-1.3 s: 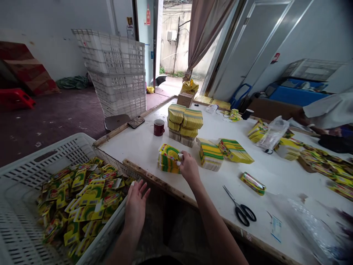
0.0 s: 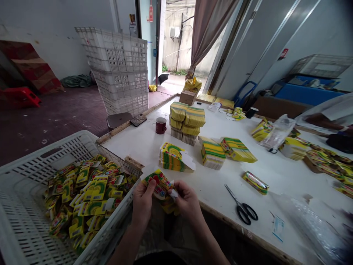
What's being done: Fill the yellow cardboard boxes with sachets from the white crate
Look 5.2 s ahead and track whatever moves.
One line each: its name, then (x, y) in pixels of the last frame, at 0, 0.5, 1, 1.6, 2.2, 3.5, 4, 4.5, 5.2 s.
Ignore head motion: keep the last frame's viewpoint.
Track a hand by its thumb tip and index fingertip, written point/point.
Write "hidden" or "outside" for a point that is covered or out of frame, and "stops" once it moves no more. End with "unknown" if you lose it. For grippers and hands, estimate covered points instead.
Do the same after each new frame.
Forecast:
yellow cardboard box: (160, 186) (164, 191) (165, 192) (166, 192) hidden hidden hidden hidden hidden
yellow cardboard box: (174, 151) (174, 151) (174, 151) (174, 151) (174, 151) (153, 186) (164, 181) (167, 183) (166, 190)
left hand: (155, 179)/(155, 178) (170, 201)/(165, 179) (166, 201)/(166, 181) (163, 202)/(164, 183) (136, 176)/(138, 175) (144, 177)/(155, 177) (158, 178)/(160, 174) (162, 181)/(163, 178) (173, 203)/(168, 177)
right hand: (170, 188)/(168, 189) (176, 191)/(185, 169) (165, 196)/(163, 178) (175, 200)/(169, 192) (183, 160)/(185, 151) (154, 209)/(162, 187) (170, 185)/(169, 179) (175, 187)/(172, 187) (181, 190)/(188, 169)

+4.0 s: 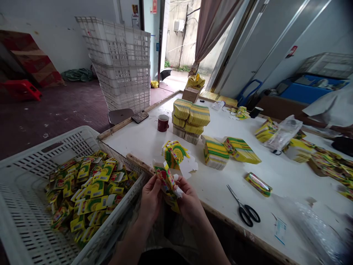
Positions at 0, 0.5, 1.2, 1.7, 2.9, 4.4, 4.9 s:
yellow cardboard box: (167, 182) (171, 184) (169, 190) (176, 198) hidden hidden hidden
yellow cardboard box: (178, 152) (178, 152) (178, 152) (178, 152) (178, 152) (158, 178) (160, 179)
left hand: (161, 178)/(163, 173) (164, 181)/(166, 178) (176, 204)/(171, 176) (172, 207)/(176, 185) (136, 173)/(131, 171) (152, 175)/(166, 166) (162, 173)/(170, 169)
right hand: (174, 185)/(172, 179) (178, 187)/(175, 187) (184, 191)/(192, 169) (180, 188)/(174, 174) (179, 173)/(186, 159) (173, 189)/(175, 177) (175, 192)/(176, 180)

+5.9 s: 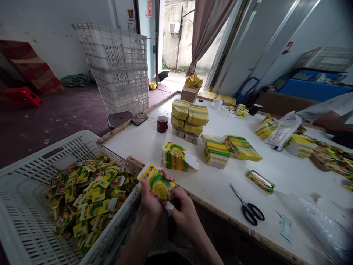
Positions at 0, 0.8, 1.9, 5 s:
yellow cardboard box: (157, 183) (168, 184) (187, 211) hidden
left hand: (141, 178)/(163, 173) (161, 175)/(162, 174) (191, 223)/(188, 204) unknown
right hand: (166, 202)/(168, 201) (177, 189)/(175, 190) (190, 202)/(190, 188) unknown

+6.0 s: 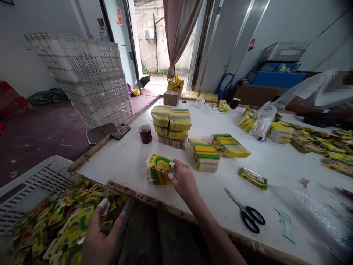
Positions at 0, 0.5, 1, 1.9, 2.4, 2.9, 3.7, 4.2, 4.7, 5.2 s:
yellow cardboard box: (161, 163) (158, 170) (135, 227) (138, 223) (141, 228) (138, 230) (149, 232) (169, 235) (166, 226) (159, 228)
left hand: (119, 213)/(105, 202) (150, 223)/(145, 199) (120, 226)/(141, 210) (122, 220)/(137, 208) (139, 229)/(144, 221) unknown
right hand: (176, 175)/(172, 163) (169, 187)/(171, 170) (154, 251)/(154, 220) (152, 242)/(157, 212) (149, 247)/(153, 210) (143, 253)/(145, 225) (172, 231)/(160, 232) (175, 221)/(171, 199) (163, 241)/(161, 207) (166, 238)/(159, 227)

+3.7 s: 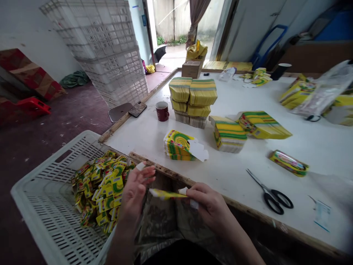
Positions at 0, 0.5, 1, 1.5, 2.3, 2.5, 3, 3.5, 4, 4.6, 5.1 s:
yellow cardboard box: (168, 194) (187, 200) (183, 192) (176, 193) hidden hidden hidden hidden hidden hidden hidden
yellow cardboard box: (180, 141) (180, 141) (180, 141) (180, 141) (180, 140) (180, 140) (173, 151) (163, 181) (167, 182) (171, 188) (187, 198)
left hand: (148, 185)/(149, 165) (191, 207)/(182, 178) (180, 203)/(182, 184) (177, 201)/(174, 182) (155, 184)/(150, 169) (169, 191)/(169, 178) (172, 177)/(172, 163) (158, 181)/(167, 169) (153, 183)/(168, 172) (177, 206)/(171, 165) (187, 204)/(186, 183)
right hand: (189, 197)/(178, 196) (193, 189)/(188, 171) (181, 203)/(179, 176) (184, 201)/(177, 192) (193, 150)/(188, 139) (194, 151)/(191, 138) (188, 167)/(188, 147) (179, 189)/(182, 165) (171, 198)/(172, 180) (185, 195)/(175, 193) (190, 188)/(179, 174)

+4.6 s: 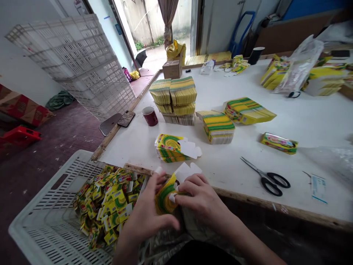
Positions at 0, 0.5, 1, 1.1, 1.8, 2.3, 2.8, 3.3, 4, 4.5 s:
yellow cardboard box: (167, 196) (185, 203) (176, 189) (176, 189) (118, 191) (124, 200) stops
yellow cardboard box: (170, 143) (170, 143) (170, 143) (170, 143) (170, 143) (169, 143) (152, 186) (162, 183) (175, 193) (179, 197)
left hand: (172, 215)/(163, 172) (188, 208)/(182, 187) (178, 196)/(171, 178) (178, 198)/(171, 177) (134, 183)/(98, 191) (151, 180)/(144, 171) (148, 186)/(158, 174) (149, 184)/(153, 175) (183, 198)/(167, 174) (185, 204)/(176, 180)
right hand: (181, 200)/(172, 200) (185, 192)/(174, 179) (184, 196)/(175, 178) (183, 197)/(175, 185) (182, 153)/(181, 141) (182, 154)/(179, 140) (169, 196)/(169, 172) (167, 196)/(167, 187) (189, 184)/(192, 155) (181, 198)/(171, 180)

